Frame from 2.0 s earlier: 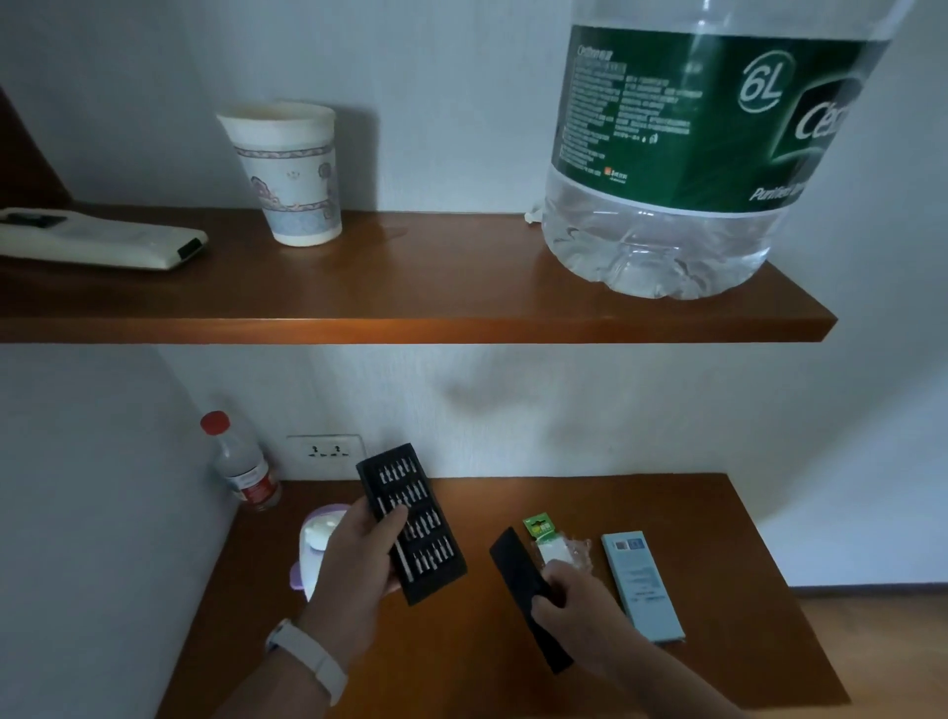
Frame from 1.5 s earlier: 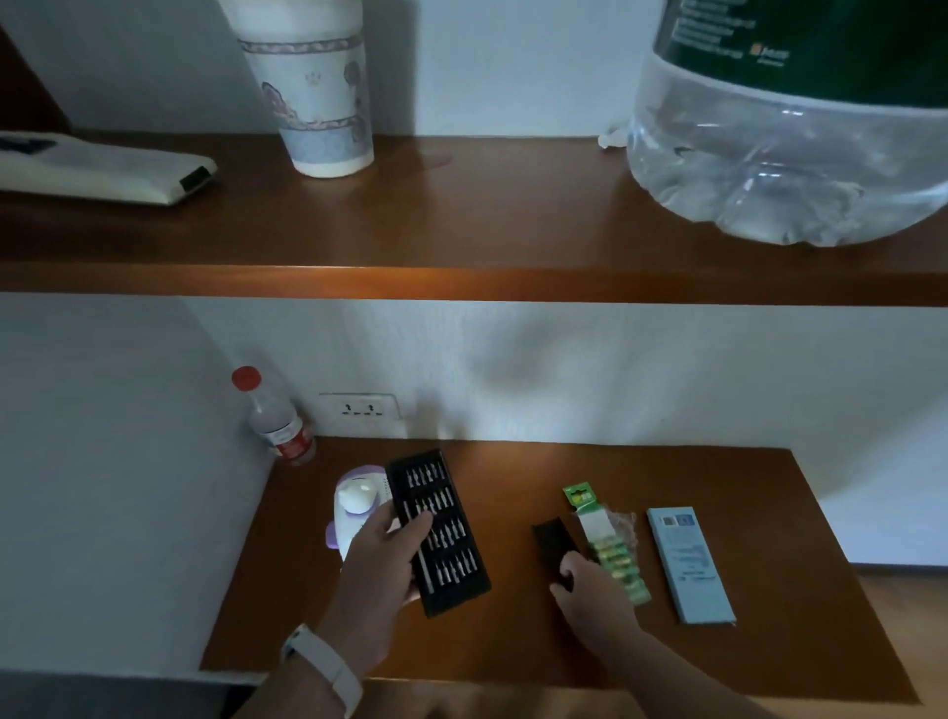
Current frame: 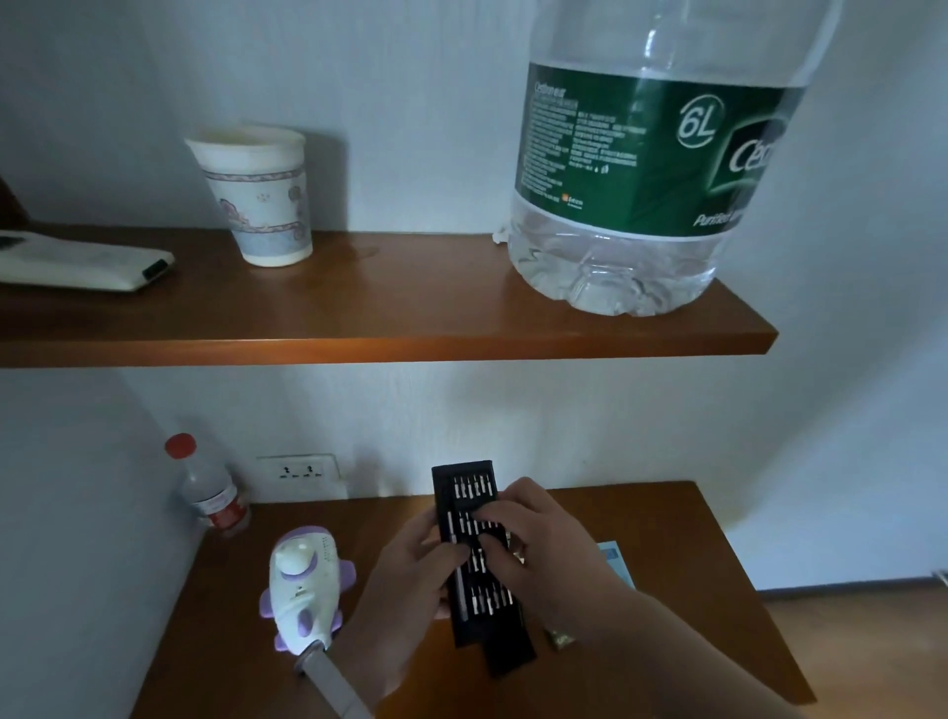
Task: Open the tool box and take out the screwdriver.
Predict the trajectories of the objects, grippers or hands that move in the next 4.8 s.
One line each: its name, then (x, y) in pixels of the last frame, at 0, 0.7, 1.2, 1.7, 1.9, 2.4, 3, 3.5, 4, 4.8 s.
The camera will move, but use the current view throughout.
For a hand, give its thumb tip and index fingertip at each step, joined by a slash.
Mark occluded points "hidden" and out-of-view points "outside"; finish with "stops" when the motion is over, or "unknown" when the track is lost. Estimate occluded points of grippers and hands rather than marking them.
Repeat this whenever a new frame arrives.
black screwdriver bit tray: (477, 551) (472, 571) (459, 574) (457, 573) (454, 570) (453, 543) (458, 542) (461, 553) (458, 552) (451, 555)
silver screwdriver: (458, 581) (455, 596) (441, 603) (440, 602) (438, 601) (437, 572) (441, 567) (444, 575) (441, 577) (433, 579)
left hand: (464, 549)/(475, 508) (464, 566)/(479, 521) (450, 571)/(463, 525) (449, 568)/(463, 525) (448, 565)/(461, 522) (445, 540)/(455, 500) (448, 536)/(463, 503) (452, 547)/(463, 511) (449, 547)/(462, 511) (438, 554)/(449, 517)
right hand: (479, 540)/(468, 517) (476, 542)/(467, 538) (463, 543)/(461, 546) (461, 542)/(461, 544) (458, 537)/(457, 539) (458, 527)/(466, 530) (466, 517)/(461, 518) (467, 520)/(462, 520) (464, 521)/(468, 529) (489, 528)/(477, 523)

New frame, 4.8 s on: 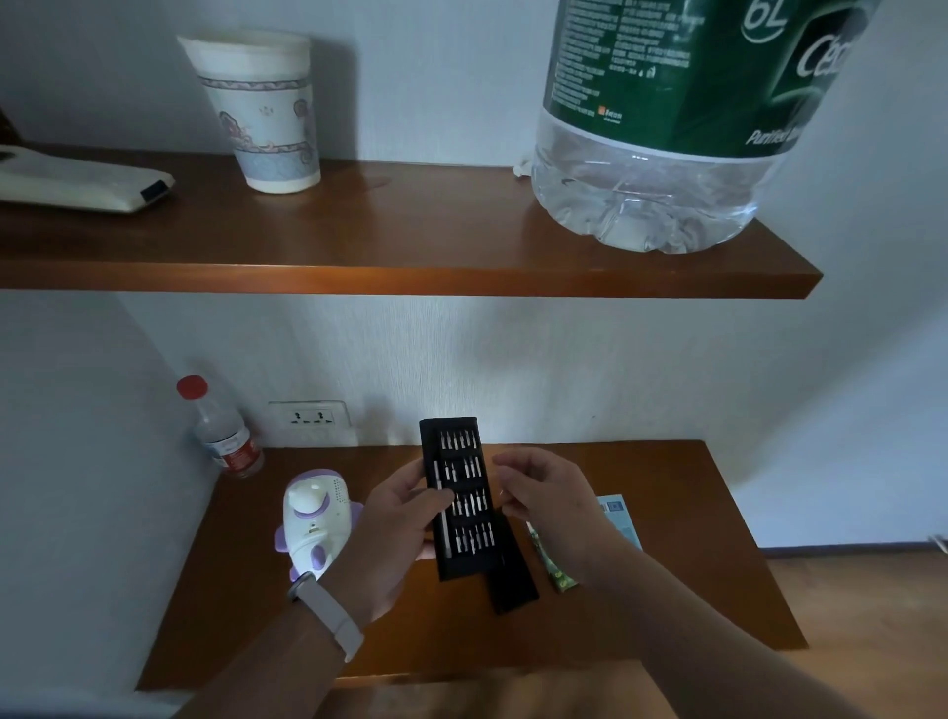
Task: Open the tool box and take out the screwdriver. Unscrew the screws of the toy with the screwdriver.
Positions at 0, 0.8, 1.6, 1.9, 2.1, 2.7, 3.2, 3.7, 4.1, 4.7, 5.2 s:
black screwdriver bit tray: (461, 497) (478, 500) (493, 515) (494, 507) (490, 507) (463, 527) (425, 565) (421, 558) stops
silver screwdriver: (443, 519) (453, 522) (466, 537) (467, 530) (463, 527) (416, 522) (341, 555) (334, 543) (368, 518) (357, 520) (303, 562)
small metal screwdriver bit: hidden hidden hidden hidden hidden hidden hidden hidden hidden (395, 473) (347, 488)
left hand: (448, 495)/(459, 461) (462, 492)/(465, 446) (480, 508)/(470, 476) (481, 500)/(470, 467) (479, 501)/(463, 475) (416, 500)/(412, 484) (343, 532)/(344, 511) (338, 520)/(339, 499) (368, 498)/(373, 476) (363, 497)/(369, 474) (326, 505)/(341, 496)
right hand: (499, 473)/(487, 467) (475, 489)/(461, 483) (482, 501)/(470, 499) (485, 495)/(474, 496) (481, 497)/(472, 496) (462, 522)/(456, 525) (422, 563)/(421, 568) (453, 554)/(458, 562) (470, 516)/(451, 505) (395, 454)/(387, 460) (326, 487)/(310, 506)

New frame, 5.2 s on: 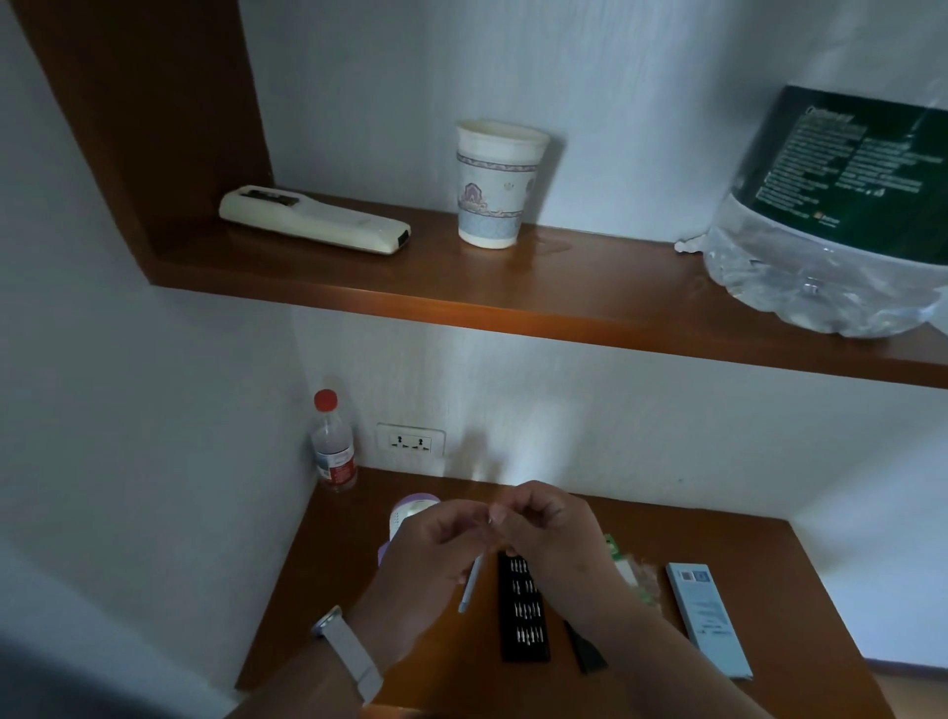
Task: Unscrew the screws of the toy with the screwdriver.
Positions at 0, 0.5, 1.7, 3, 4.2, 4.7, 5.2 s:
white and purple toy: (409, 517) (409, 517) (409, 517) (409, 517) (421, 552) (425, 535) (417, 513)
silver screwdriver: (472, 578) hidden (412, 560) (434, 540) (473, 555) (491, 545) (482, 533)
small metal screwdriver bit: (511, 514) (468, 522) hidden (421, 515) (449, 544) (462, 532) (448, 519)
left hand: (489, 527)/(510, 521) (464, 525)/(477, 525) (438, 522)/(444, 541) (421, 524)/(426, 518) (430, 570)/(399, 542) (437, 563)/(404, 529) (438, 552)/(387, 495)
right hand: (493, 510)/(488, 526) (474, 506)/(465, 510) (440, 507)/(427, 520) (439, 546)/(431, 558) (479, 562)/(471, 566) (493, 549)/(482, 553) (484, 538)/(474, 540)

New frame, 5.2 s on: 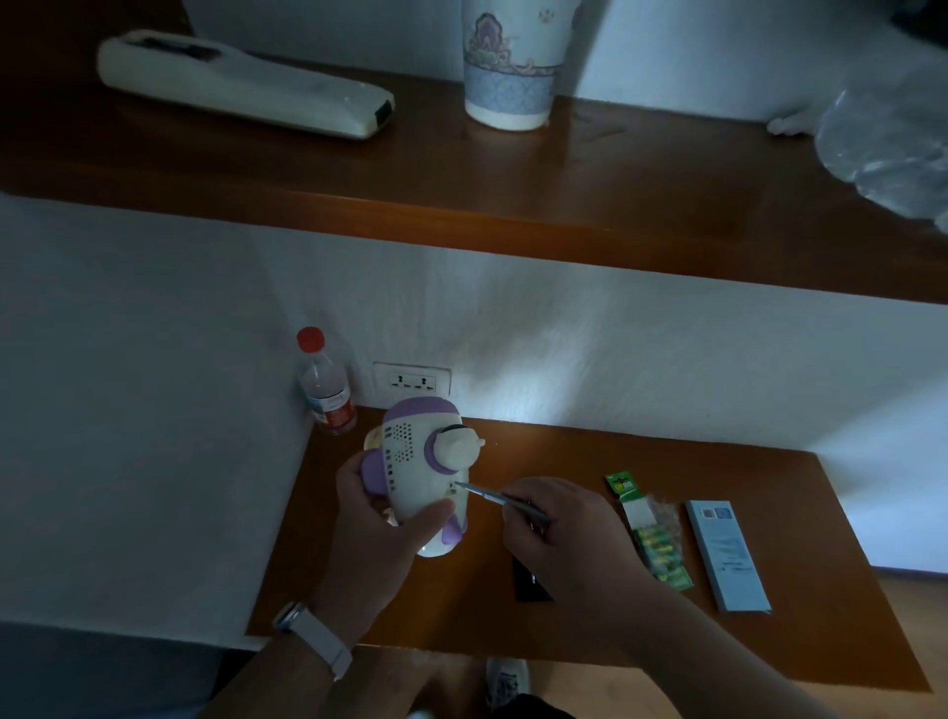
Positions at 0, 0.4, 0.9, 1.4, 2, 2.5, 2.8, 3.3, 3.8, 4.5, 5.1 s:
white and purple toy: (424, 473) (421, 483) (428, 486) (436, 481) (447, 481) (447, 483) (449, 482) (447, 485) (459, 486) (463, 481) (469, 480)
silver screwdriver: (501, 500) (499, 514) (506, 516) (520, 512) (528, 507) (531, 510) (532, 510) (532, 514) (531, 517) (538, 511) (545, 511)
small metal screwdriver bit: (461, 485) (458, 500) (471, 508) (485, 505) (497, 506) (498, 506) (497, 507) (495, 510) (506, 514) (511, 507) (519, 506)
left hand: (449, 516)/(388, 451) (449, 525)/(383, 459) (460, 529)/(388, 461) (471, 523)/(399, 457) (484, 528)/(411, 457) (484, 528)/(409, 456) (485, 528)/(412, 455) (482, 526)/(408, 459) (491, 533)/(430, 466) (496, 525)/(424, 455) (500, 524)/(436, 458)
right hand: (504, 507)/(491, 506) (500, 521)/(489, 517) (508, 525)/(497, 519) (498, 502)/(540, 536) (505, 499)/(538, 513) (506, 506)/(540, 519) (508, 502)/(540, 516) (512, 513)/(543, 526) (521, 507)/(562, 535) (524, 503)/(572, 536) (533, 500)/(577, 536)

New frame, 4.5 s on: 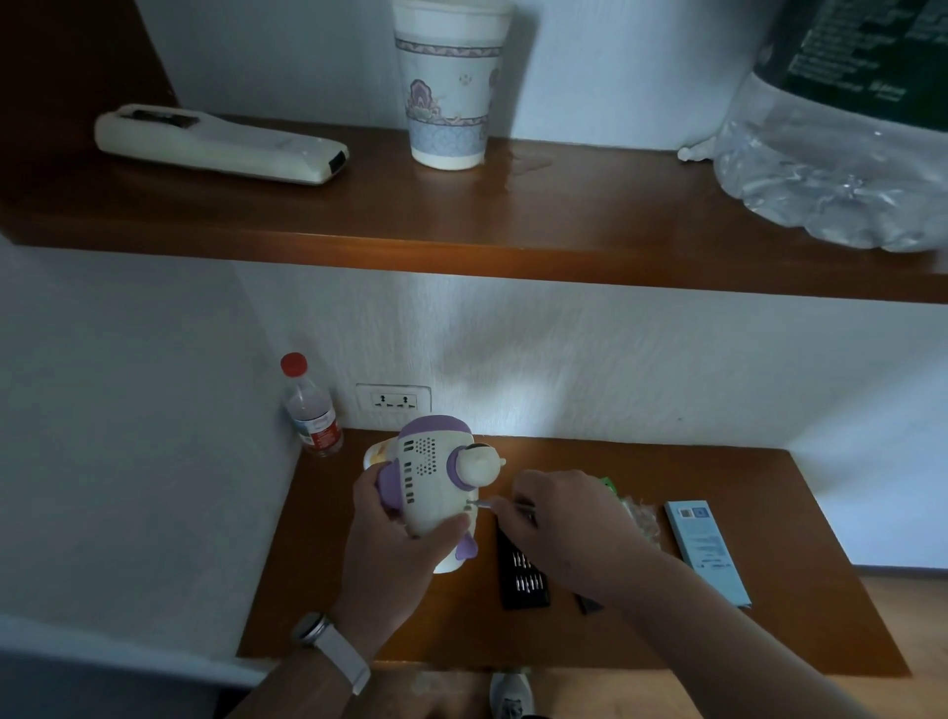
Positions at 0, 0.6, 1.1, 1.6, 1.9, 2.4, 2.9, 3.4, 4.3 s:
white and purple toy: (434, 485) (438, 483) (437, 475) (437, 476) (430, 475) (403, 474) (368, 483) (362, 481) (369, 498)
silver screwdriver: (501, 507) (507, 505) (514, 494) (510, 494) (505, 487) (492, 499) (475, 520) (467, 527) hidden
left hand: (466, 525)/(397, 463) (470, 524)/(407, 464) (471, 515)/(412, 458) (470, 513)/(410, 454) (463, 508)/(400, 453) (432, 502)/(367, 453) (396, 506)/(332, 465) (389, 502)/(323, 466) (397, 526)/(331, 474)
right hand: (488, 500)/(532, 527) (494, 496)/(537, 528) (494, 492)/(522, 504) (494, 488)/(527, 511) (495, 492)/(514, 496) (501, 510)/(506, 517) (471, 537)/(477, 545) (473, 541)/(479, 547) (435, 518)/(430, 526)

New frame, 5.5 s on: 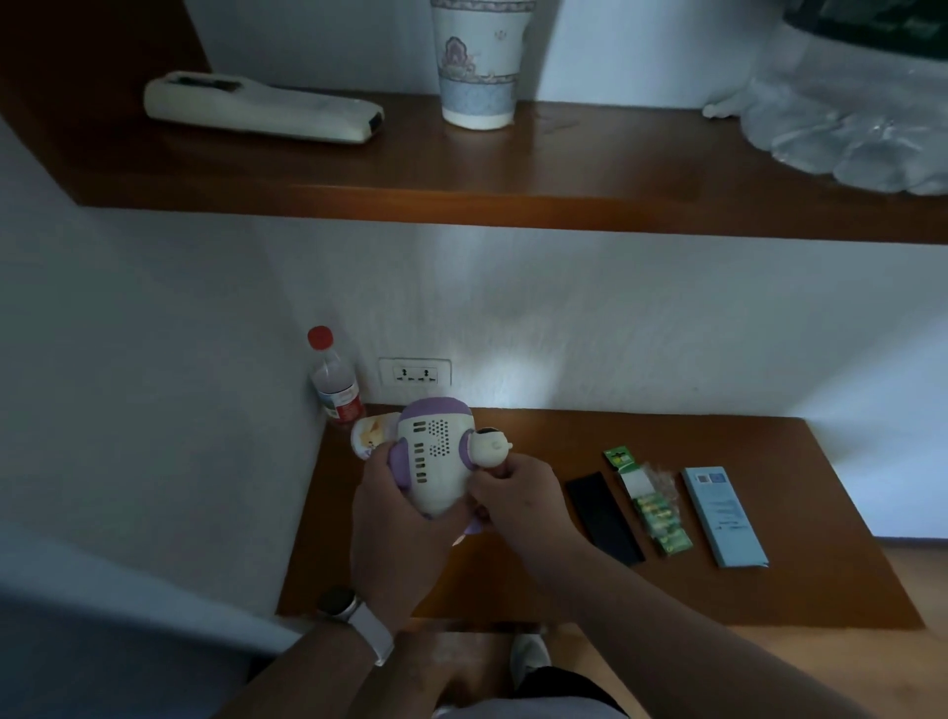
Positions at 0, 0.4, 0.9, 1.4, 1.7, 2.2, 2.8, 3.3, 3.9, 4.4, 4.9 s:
white and purple toy: (436, 457) (481, 453) (497, 468) (503, 472) (531, 447) (523, 425) (488, 437) (492, 445) (495, 453) (481, 460) (471, 457)
left hand: (482, 497)/(403, 441) (522, 479)/(456, 433) (522, 483)/(458, 460) (528, 483)/(464, 462) (557, 465)/(497, 437) (558, 467)/(487, 410) (515, 474)/(449, 425) (524, 489)/(456, 435) (517, 490)/(461, 443) (509, 492)/(448, 456) (496, 485)/(437, 451)
right hand: (475, 484)/(473, 488) (529, 478)/(531, 487) (611, 517)/(619, 524) (613, 514)/(617, 518) (598, 474)/(596, 471) (548, 434)/(532, 404) (512, 451)/(498, 415) (523, 451)/(508, 405) (519, 462)/(500, 434) (509, 464)/(492, 440) (499, 459)/(478, 443)

